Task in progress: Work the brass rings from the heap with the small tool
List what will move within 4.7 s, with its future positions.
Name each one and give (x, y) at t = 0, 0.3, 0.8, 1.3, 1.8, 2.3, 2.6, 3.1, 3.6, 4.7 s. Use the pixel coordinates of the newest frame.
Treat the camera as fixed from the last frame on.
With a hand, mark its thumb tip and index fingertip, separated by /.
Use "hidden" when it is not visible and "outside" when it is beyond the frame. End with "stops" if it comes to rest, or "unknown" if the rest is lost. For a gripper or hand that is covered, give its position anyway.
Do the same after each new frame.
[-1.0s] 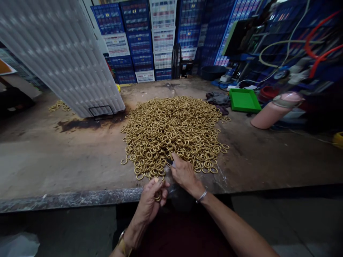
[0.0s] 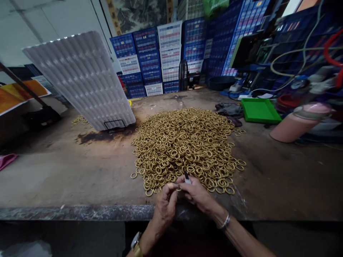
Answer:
small black and grey hand tool: (187, 179) (187, 180) (187, 181) (181, 192) (180, 184) (178, 178) (186, 180) (183, 182) (185, 180) (174, 165)
bunch of brass rings: hidden hidden hidden hidden (166, 211) (162, 201) hidden hidden hidden (162, 206)
brass ring: (178, 188) (177, 186) (177, 188) (174, 189) (171, 192) hidden hidden hidden hidden hidden
left hand: (178, 191)/(180, 188) (178, 187)/(178, 190) (177, 189)/(177, 195) (174, 188)/(173, 194) (171, 193)/(171, 199) (163, 189)/(165, 190) (167, 187)/(167, 186) (173, 188)/(174, 190) (171, 188)/(173, 196) (164, 188)/(167, 195)
right hand: (177, 182)/(178, 182) (178, 181)/(179, 185) (177, 183)/(179, 188) (181, 194)/(179, 197) (184, 188)/(179, 186) (183, 182)/(179, 177) (179, 182)/(177, 183) (174, 184)/(177, 190) (177, 183)/(177, 187) (176, 168)/(174, 164)

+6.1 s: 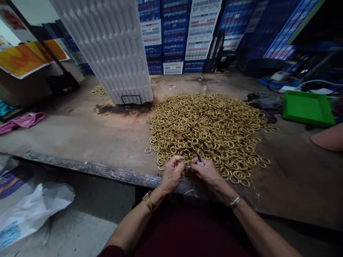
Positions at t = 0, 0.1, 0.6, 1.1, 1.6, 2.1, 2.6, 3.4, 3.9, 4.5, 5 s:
small black and grey hand tool: (200, 161) (200, 160) (200, 160) (197, 164) (196, 167) (187, 175) (186, 174) (181, 160) (170, 153) (186, 156) (196, 167)
bunch of brass rings: hidden hidden hidden hidden hidden hidden hidden (172, 187) (161, 180) hidden hidden
brass ring: (188, 166) (188, 167) (189, 168) (186, 167) (186, 171) (183, 172) (183, 172) hidden hidden hidden hidden
left hand: (184, 162)/(185, 160) (185, 162)/(186, 163) (188, 169)/(190, 166) (186, 169)/(185, 167) (186, 171)/(186, 176) (183, 170)/(183, 175) (183, 170)/(182, 176) (176, 174)/(177, 180) (163, 170)/(166, 171) (168, 163)/(168, 164) (184, 168)/(183, 171)
right hand: (191, 164)/(192, 166) (191, 165)/(192, 166) (192, 168)/(192, 167) (188, 165)/(186, 167) (187, 166)/(188, 172) (188, 177)/(185, 179) (189, 177)/(185, 177) (183, 164)/(179, 161) (174, 156)/(173, 154) (179, 154)/(178, 157) (187, 166)/(187, 172)

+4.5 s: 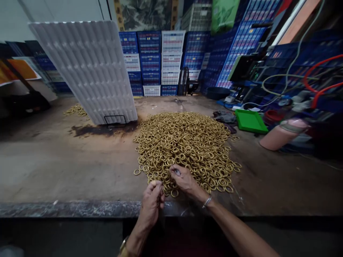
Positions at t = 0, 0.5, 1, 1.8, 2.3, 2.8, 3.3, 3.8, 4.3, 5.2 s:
small black and grey hand tool: (177, 172) (188, 182) (192, 185) (184, 199) (185, 199) (180, 201) (178, 186) (175, 183) (179, 178) (188, 187)
bunch of brass rings: hidden hidden hidden hidden hidden hidden (171, 219) (166, 210) (168, 208) (168, 197)
brass ring: hidden (178, 189) (183, 190) (183, 197) (179, 198) (177, 199) hidden hidden hidden hidden
left hand: (161, 184)/(161, 184) (177, 185)/(177, 189) (184, 192)/(184, 197) (184, 196)/(182, 205) (180, 201)/(179, 208) (179, 202)/(177, 210) (172, 200)/(174, 208) (168, 198)/(170, 196) (172, 193)/(170, 195) (179, 190)/(179, 196)
right hand: (170, 171)/(169, 175) (180, 183)/(181, 189) (184, 185)/(184, 192) (187, 202)/(183, 203) (183, 200)/(181, 204) (182, 204)/(179, 206) (180, 189)/(177, 184) (173, 184)/(175, 181) (179, 181)/(178, 180) (181, 186)/(180, 187)

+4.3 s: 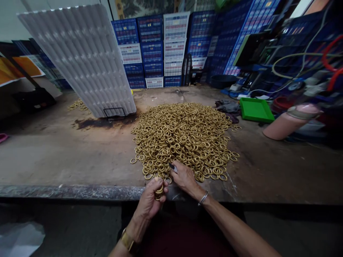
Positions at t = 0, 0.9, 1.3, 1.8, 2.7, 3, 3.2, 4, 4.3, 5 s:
small black and grey hand tool: (173, 167) (180, 175) (180, 172) (175, 181) (171, 183) (172, 177) (169, 178) (178, 178) (177, 178) (176, 181)
bunch of brass rings: (159, 192) (160, 183) (159, 185) (158, 185) (156, 188) (153, 193) (150, 192) (155, 185) (158, 185) (158, 186)
left hand: (163, 179)/(162, 181) (170, 177)/(171, 182) (171, 179)/(172, 181) (168, 178)/(169, 182) (167, 184)/(166, 191) (156, 179)/(157, 184) (153, 179)/(155, 180) (165, 178)/(166, 178) (168, 181)/(168, 185) (168, 179)/(168, 187)
right hand: (173, 169)/(172, 169) (173, 173)/(172, 175) (172, 173)/(173, 178) (174, 180)/(174, 185) (177, 183)/(172, 183) (172, 178)/(171, 178) (170, 180)/(170, 178) (172, 177)/(172, 177) (170, 176)/(171, 179) (172, 181)/(172, 185)

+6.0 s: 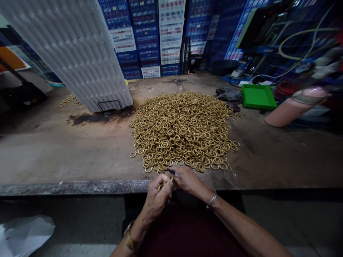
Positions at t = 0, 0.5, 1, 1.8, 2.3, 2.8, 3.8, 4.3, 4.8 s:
small black and grey hand tool: (173, 172) (171, 162) (174, 160) (184, 166) (180, 168) (175, 177) (174, 173) (170, 162) (182, 163)
brass ring: hidden hidden hidden (175, 175) (172, 175) (169, 174) (170, 179) (164, 179) hidden
left hand: (171, 180)/(170, 189) (175, 193)/(174, 198) unknown
right hand: (176, 177)/(171, 176) (171, 163)/(173, 161) (175, 162)/(173, 161) (175, 172)/(176, 171) (172, 170)/(174, 174) (176, 180)/(173, 182) (177, 177)/(172, 176) (172, 164)/(172, 162) (173, 166)/(173, 164)

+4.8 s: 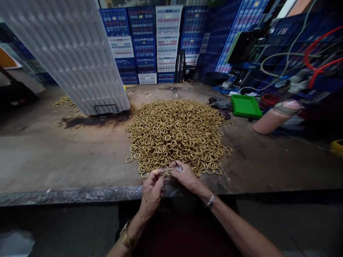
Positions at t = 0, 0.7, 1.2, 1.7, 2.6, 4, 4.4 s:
small black and grey hand tool: (178, 168) (175, 171) (178, 173) (169, 174) (182, 161) (175, 173) (171, 177)
brass ring: (168, 171) (167, 178) (168, 179) (167, 180) hidden hidden hidden
brass ring: hidden hidden hidden hidden (171, 165) (170, 171) (168, 173)
left hand: (165, 176)/(164, 173) (169, 181)/(171, 184) (167, 179)/(169, 184) (167, 180)/(167, 190) (163, 174)/(164, 175) (171, 172)/(170, 176) (170, 174)/(169, 179)
right hand: (170, 171)/(170, 169) (167, 175)/(170, 179) (171, 175)/(171, 178) (174, 179)/(169, 177) (173, 162)/(173, 163) (174, 174)/(172, 177) (175, 179)/(171, 179)

